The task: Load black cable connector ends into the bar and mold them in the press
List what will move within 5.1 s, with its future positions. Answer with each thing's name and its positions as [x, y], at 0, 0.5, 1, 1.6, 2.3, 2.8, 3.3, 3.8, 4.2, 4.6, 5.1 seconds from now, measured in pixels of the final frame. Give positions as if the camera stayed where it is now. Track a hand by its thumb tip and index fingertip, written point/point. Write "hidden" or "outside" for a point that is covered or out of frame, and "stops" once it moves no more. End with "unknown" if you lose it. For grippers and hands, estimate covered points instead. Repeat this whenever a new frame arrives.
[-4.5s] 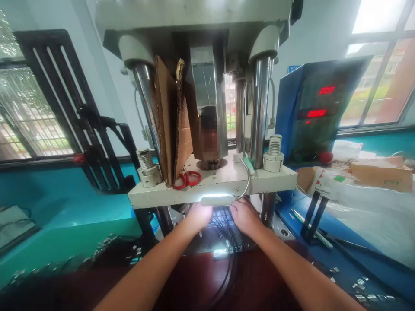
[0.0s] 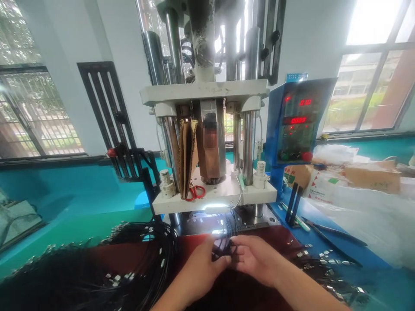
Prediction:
black cables fitted to a bar: [227, 235] [214, 237] [219, 232] stops
bunch of black connector cables: hidden hidden [223, 281] [218, 274] [220, 268] [223, 267] [223, 271] [222, 276] [217, 265] [233, 254] [237, 253]
left hand: [228, 258]/[226, 242] [198, 289]/[222, 260] [191, 290]/[215, 274] [191, 286]/[211, 275] [208, 286]/[218, 274] [203, 287]/[218, 268] [198, 300]/[213, 286] [200, 289]/[214, 276] [200, 283]/[212, 264] [195, 272]/[207, 269] [197, 286]/[204, 288]
right hand: [233, 240]/[228, 243] [229, 253]/[217, 246] [242, 264]/[233, 268] [232, 269]/[229, 274] [234, 265]/[235, 274] [236, 269]/[238, 275] [238, 271]/[239, 279] [239, 274]/[240, 281] [222, 284]/[223, 267] [276, 252]/[266, 247] [285, 229]/[278, 231]

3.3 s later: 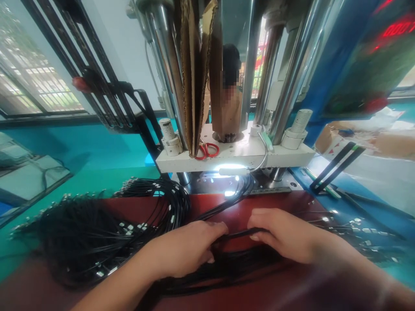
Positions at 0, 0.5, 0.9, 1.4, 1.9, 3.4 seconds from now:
bunch of black connector cables: [239, 233] [238, 237] [232, 226] [251, 218] [258, 219] [292, 247]
left hand: [212, 259]/[228, 246] [213, 248]/[227, 235] [213, 241]/[225, 224] [208, 234]/[221, 232] [213, 252]/[221, 253] unknown
right hand: [256, 234]/[256, 241] [256, 237]/[257, 243] [237, 245]/[237, 228] [302, 219]/[289, 213] [320, 197]/[306, 197] [295, 230]/[281, 211]

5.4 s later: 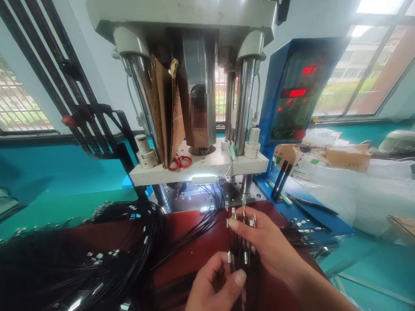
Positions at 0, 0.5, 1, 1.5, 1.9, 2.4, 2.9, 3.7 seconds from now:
right hand: [232, 221]/[232, 223] [237, 215]/[233, 214] [233, 221]/[232, 224] [235, 219]/[231, 216] [234, 226]/[228, 221] [231, 230]/[234, 233] [229, 227]/[232, 228] [224, 224]/[223, 227]

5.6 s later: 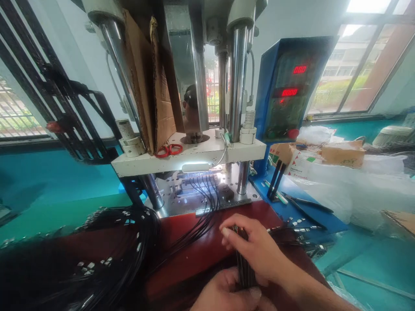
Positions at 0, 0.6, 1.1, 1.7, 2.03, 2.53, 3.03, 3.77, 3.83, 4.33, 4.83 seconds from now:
bunch of black connector cables: [244, 263] [239, 264] [234, 275] [235, 269] [237, 271] [237, 271] [239, 269] [240, 262] [242, 263] [240, 267] [239, 267]
slotted metal bar: [223, 206] [222, 207] [249, 220] [248, 239] [249, 242] [247, 244] [249, 244] [253, 244] [253, 243] [250, 246] [248, 250]
left hand: [264, 292]/[266, 293] [257, 287]/[249, 277] [251, 294]/[247, 287] [262, 280]/[251, 298] [260, 282]/[253, 298] [265, 281]/[254, 302] [258, 276]/[253, 291] [254, 265]/[255, 281] [260, 269]/[257, 284] [267, 281]/[254, 293] [260, 276]/[254, 289]
right hand: [226, 228]/[222, 230] [238, 207]/[234, 204] [265, 239]/[261, 237] [262, 248]/[248, 247] [261, 251]/[247, 247] [260, 254]/[247, 247] unknown

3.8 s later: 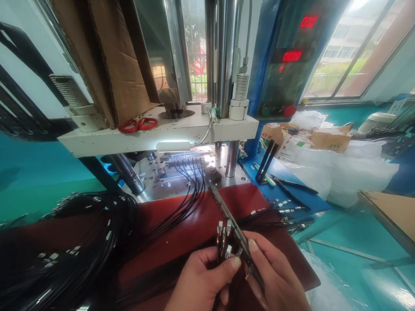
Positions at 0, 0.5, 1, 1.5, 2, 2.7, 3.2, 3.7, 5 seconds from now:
bunch of black connector cables: [223, 249] [221, 253] [220, 253] [214, 249] [219, 250] [221, 248] [202, 250] [204, 246] [214, 250]
slotted metal bar: [235, 230] [232, 232] [229, 237] [237, 239] [233, 240] [233, 240] [238, 240] [239, 237] [235, 241]
left hand: [241, 256]/[238, 269] [248, 267]/[234, 277] [241, 262]/[234, 273] [229, 254]/[225, 262] [242, 262]/[235, 268] [238, 259]/[234, 263] [219, 243]/[217, 246] [213, 228]/[219, 234] [231, 245]/[226, 265]
right hand: [249, 246]/[242, 236] [247, 243]/[237, 237] [245, 244]/[233, 239] [251, 248]/[244, 240] [253, 248]/[240, 243] [248, 250]/[237, 240] [252, 247]/[241, 241] [252, 245]/[242, 241] [248, 246]/[235, 239]

